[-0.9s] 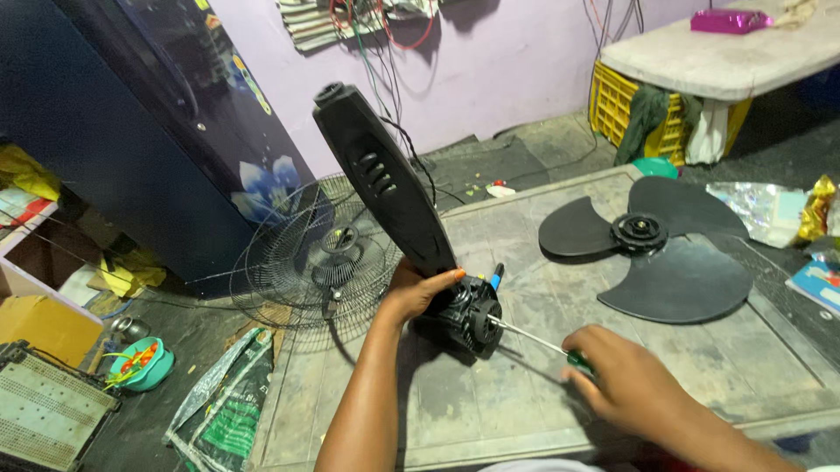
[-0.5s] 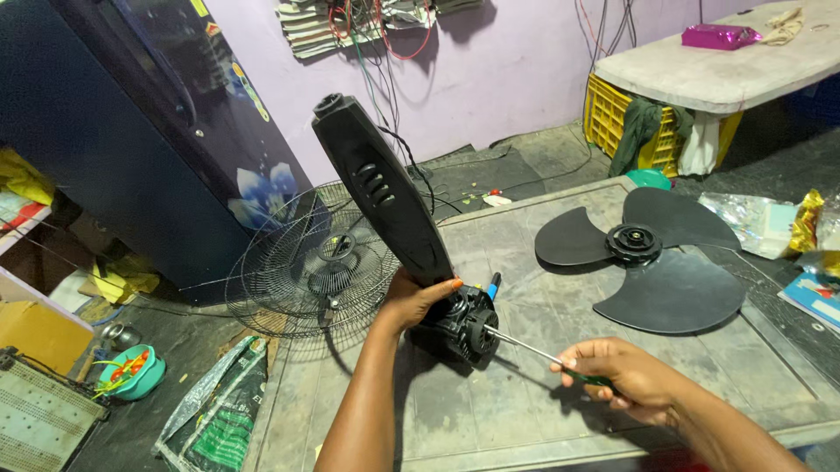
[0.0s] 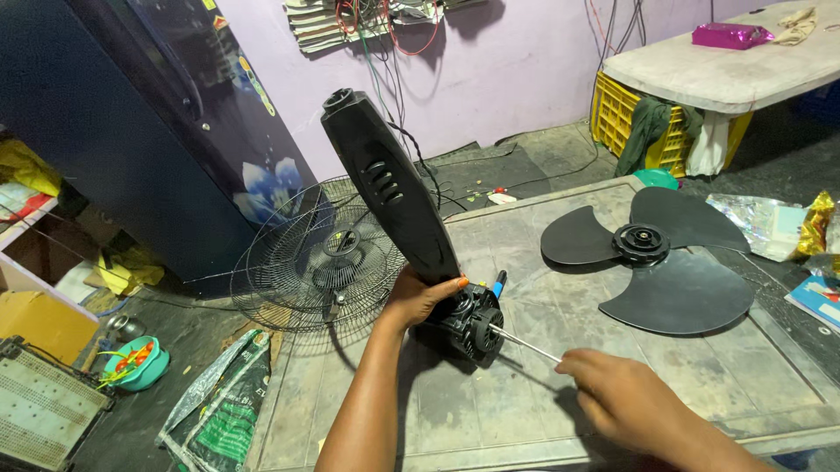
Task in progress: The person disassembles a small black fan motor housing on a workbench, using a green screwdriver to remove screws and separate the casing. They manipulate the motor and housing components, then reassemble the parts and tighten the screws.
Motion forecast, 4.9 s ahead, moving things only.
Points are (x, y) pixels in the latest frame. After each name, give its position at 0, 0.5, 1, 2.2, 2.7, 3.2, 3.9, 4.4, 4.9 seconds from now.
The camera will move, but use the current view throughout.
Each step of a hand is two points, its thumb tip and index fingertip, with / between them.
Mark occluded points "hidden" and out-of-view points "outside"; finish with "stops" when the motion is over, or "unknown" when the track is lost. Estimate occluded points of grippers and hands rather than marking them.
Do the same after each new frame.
black fan motor housing with stand column: (421, 241) (423, 241) (418, 243) (415, 241) (420, 244) (408, 251) (390, 298) stops
green-handled screwdriver: (562, 361) (563, 351) (559, 358) (621, 378) (609, 362) stops
left hand: (462, 284)/(453, 278) (465, 284)/(454, 279) (462, 284)/(453, 278) (460, 279)/(449, 283) (480, 290)/(424, 265) (472, 284)/(448, 279) (428, 293)/(427, 291) (434, 309)/(433, 310) (440, 313)/(436, 309)
right hand: (585, 396)/(566, 362) (594, 393)/(563, 354) (567, 370)/(560, 358) (625, 408)/(620, 384) (613, 378)/(617, 361) (604, 439)/(592, 426) (616, 464)/(614, 441) (619, 467)/(620, 441) (622, 444)/(619, 438)

